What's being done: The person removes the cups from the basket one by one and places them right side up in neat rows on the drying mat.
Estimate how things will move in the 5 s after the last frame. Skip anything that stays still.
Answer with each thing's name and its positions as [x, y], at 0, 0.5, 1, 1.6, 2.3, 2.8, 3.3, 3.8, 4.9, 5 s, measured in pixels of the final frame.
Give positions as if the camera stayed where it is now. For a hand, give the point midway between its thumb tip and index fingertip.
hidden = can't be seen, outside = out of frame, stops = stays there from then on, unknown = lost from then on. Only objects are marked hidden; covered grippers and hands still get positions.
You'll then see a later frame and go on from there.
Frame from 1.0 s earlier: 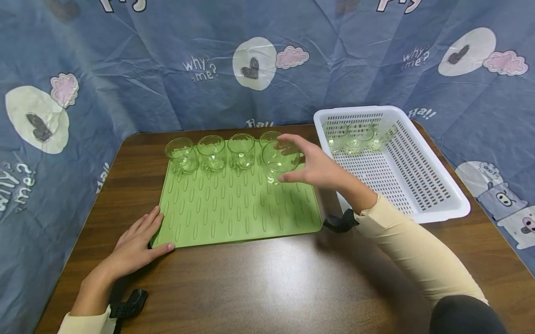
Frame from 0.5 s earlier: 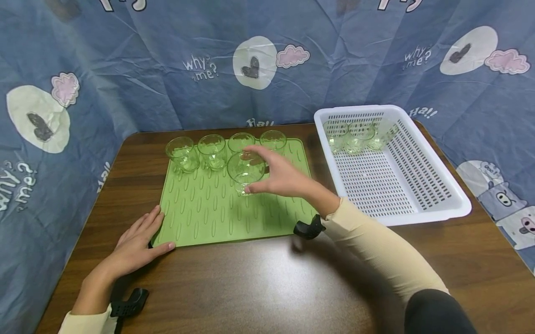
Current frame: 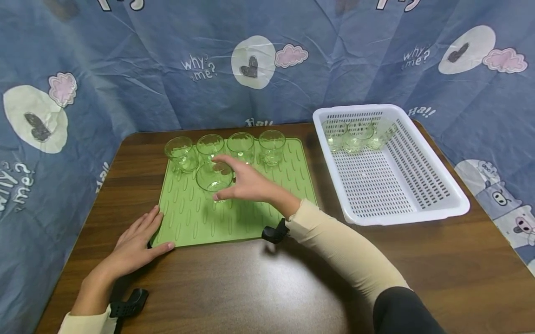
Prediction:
clear green glass cup: [215, 180] [180, 201] [172, 205] [171, 208] stops
right hand: [205, 178] [173, 195] [164, 200] [163, 203] [162, 204] [164, 203] [197, 178] [267, 128] [363, 113] [365, 114]

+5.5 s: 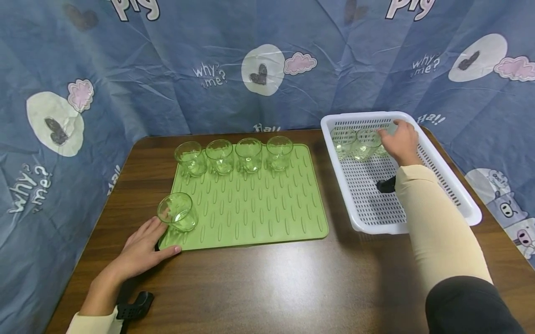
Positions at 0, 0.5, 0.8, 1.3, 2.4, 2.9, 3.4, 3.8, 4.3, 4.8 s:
clear green glass cup: [382, 144] [384, 141] [385, 139] [383, 138] [384, 135] [388, 125] [395, 115] [388, 112] [357, 118] [324, 138]
right hand: [380, 125] [387, 132] [380, 134] [374, 134] [375, 131] [379, 115] [385, 104] [377, 101] [343, 113] [311, 134]

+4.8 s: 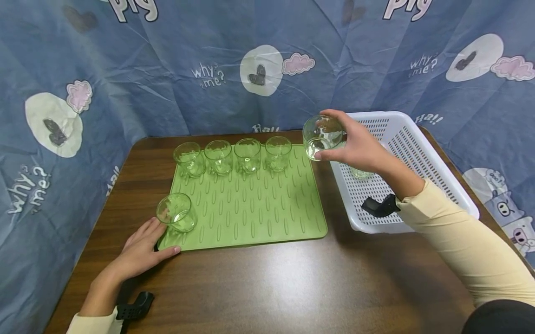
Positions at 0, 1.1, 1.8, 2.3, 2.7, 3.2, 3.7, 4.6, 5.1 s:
clear green glass cup: [323, 137] [249, 177] [223, 197] [214, 206] stops
right hand: [310, 134] [237, 177] [214, 193] [204, 202] [203, 204] [202, 204] [205, 202] [235, 175] [287, 141]

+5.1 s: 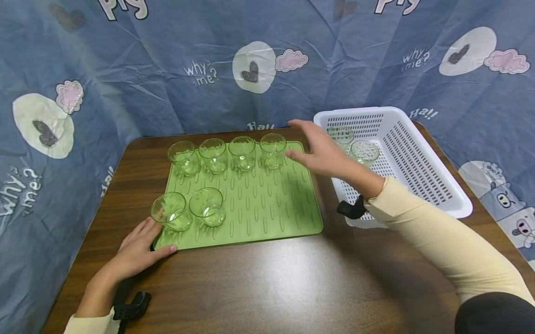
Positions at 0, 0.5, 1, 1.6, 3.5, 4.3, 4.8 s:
clear green glass cup: [364, 155] [364, 155] [364, 155] [359, 156] [364, 148] [376, 121] [371, 119]
right hand: [280, 138] [325, 127] [357, 135] [355, 146] [354, 140] [365, 116] [358, 114]

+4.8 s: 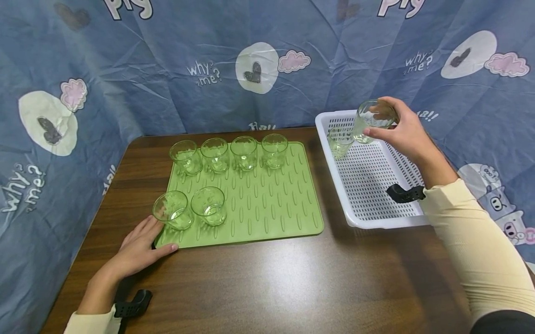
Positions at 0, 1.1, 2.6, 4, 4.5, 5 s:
clear green glass cup: [374, 121] [291, 157] [251, 200] [249, 204] stops
right hand: [360, 115] [279, 155] [239, 197] [237, 200] [239, 196] [247, 185]

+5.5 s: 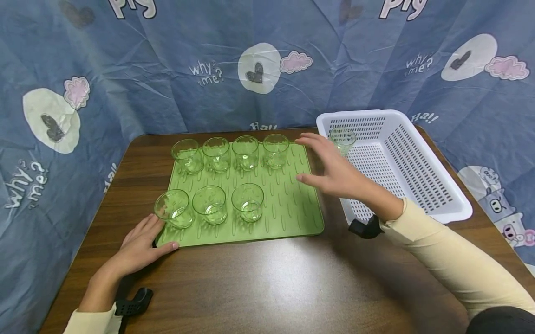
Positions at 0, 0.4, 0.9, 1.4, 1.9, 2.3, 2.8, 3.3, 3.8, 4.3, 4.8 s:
clear green glass cup: [342, 140] [342, 140] [342, 140] [342, 140] [342, 140] [341, 143] [342, 143] [342, 142] [349, 135] [357, 130] [353, 130]
right hand: [289, 159] [313, 142] [339, 124] [342, 128] [339, 132] [336, 133] [332, 136] [332, 137] [338, 130] [347, 126] [341, 127]

